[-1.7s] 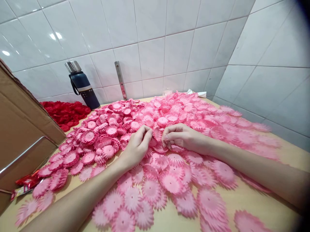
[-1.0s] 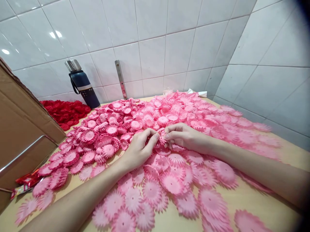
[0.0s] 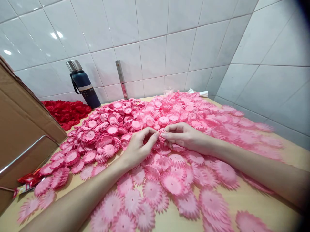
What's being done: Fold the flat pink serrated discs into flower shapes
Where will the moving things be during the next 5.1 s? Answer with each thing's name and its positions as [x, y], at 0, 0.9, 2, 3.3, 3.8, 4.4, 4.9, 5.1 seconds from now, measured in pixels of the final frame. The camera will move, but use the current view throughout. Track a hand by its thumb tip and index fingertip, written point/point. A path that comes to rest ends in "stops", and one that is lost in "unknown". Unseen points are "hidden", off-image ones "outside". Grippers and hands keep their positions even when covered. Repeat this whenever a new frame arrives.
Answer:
left hand: [160, 135]/[162, 139] [161, 136]/[163, 140] [163, 138]/[161, 143] [154, 131]/[153, 139] [151, 127]/[149, 130] [164, 137]/[162, 142] [162, 136]/[163, 143] [161, 136]/[163, 143]
right hand: [162, 136]/[164, 141] [163, 133]/[164, 141] [163, 139]/[163, 142] [165, 141]/[170, 143] [165, 137]/[169, 140] [163, 135]/[162, 138] [163, 136]/[164, 141] [163, 136]/[163, 141]

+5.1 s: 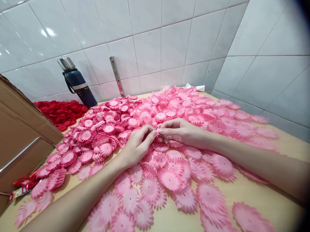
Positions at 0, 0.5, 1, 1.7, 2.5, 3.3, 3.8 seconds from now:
left hand: [158, 132]/[160, 139] [156, 132]/[160, 139] [152, 130]/[152, 139] [140, 123]/[142, 129] [160, 133]/[156, 135] unknown
right hand: [159, 132]/[160, 138] [160, 132]/[161, 137] [165, 134]/[170, 137] [167, 134]/[177, 136] [159, 129]/[164, 138] [160, 131]/[165, 139] [159, 131]/[165, 139]

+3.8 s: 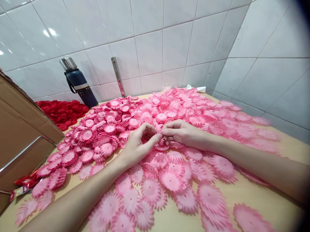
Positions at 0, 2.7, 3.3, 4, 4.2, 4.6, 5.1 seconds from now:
left hand: [162, 135]/[159, 135] [154, 152]/[154, 145] [143, 120]/[142, 117] [138, 117]/[135, 115] [138, 118]/[135, 115] [138, 115]/[136, 116] [137, 123]/[137, 121]

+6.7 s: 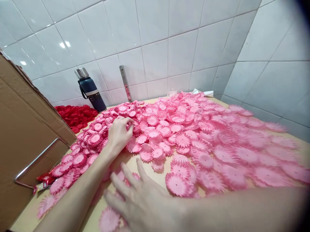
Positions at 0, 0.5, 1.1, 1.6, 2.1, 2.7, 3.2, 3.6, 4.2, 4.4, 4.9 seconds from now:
pink serrated disc stack: hidden hidden hidden hidden hidden hidden [142, 118] [144, 120] [150, 128] [148, 128] [145, 125]
left hand: [133, 125]/[135, 124] [131, 122]/[134, 121] [146, 126]/[141, 119] [141, 123]/[142, 125] [135, 116]/[140, 116] [136, 123]/[135, 118] [147, 125]/[143, 113] [147, 128]/[145, 116] [155, 134]/[152, 136] [153, 132]/[150, 135] [154, 131]/[149, 115]
right hand: outside/[104, 193] [150, 138]/[146, 144] [152, 111]/[146, 115] [155, 125]/[153, 124] [150, 115]/[149, 112] [150, 136]/[151, 137] [143, 117]/[147, 120] [143, 118]/[151, 121] [141, 119]/[157, 125] [141, 125]/[162, 126] [138, 130]/[155, 134]

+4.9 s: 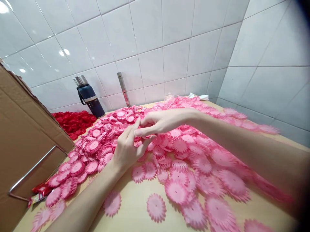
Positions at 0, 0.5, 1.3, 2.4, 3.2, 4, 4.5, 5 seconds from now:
left hand: [152, 137]/[146, 121] [152, 139]/[147, 118] [149, 137]/[144, 118] [155, 144]/[149, 122] [151, 142]/[140, 135] [138, 134]/[138, 145] [143, 137]/[148, 137] unknown
right hand: [136, 137]/[152, 140] [139, 138]/[150, 143] [139, 138]/[154, 139] [150, 148]/[156, 141] [155, 144]/[153, 142] [153, 127]/[157, 127] [144, 140]/[156, 134] [155, 112]/[167, 111]

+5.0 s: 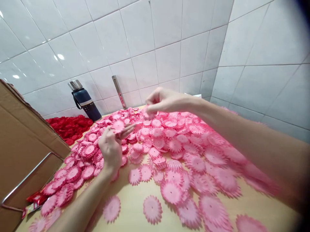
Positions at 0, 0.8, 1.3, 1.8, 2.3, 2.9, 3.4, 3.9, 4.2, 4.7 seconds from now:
pink serrated disc: [148, 113] [146, 114] [141, 131] [145, 135] [140, 131] [141, 127] [139, 128] [140, 129] [142, 130] [142, 134]
right hand: [148, 114]/[159, 114] [149, 118]/[150, 121] [143, 134]/[143, 139] [150, 135]/[148, 138] [147, 137]/[150, 136] [144, 126]/[141, 131] [138, 129]/[146, 134] [142, 132]/[144, 136] [143, 130]/[144, 133] [148, 135]/[153, 135]

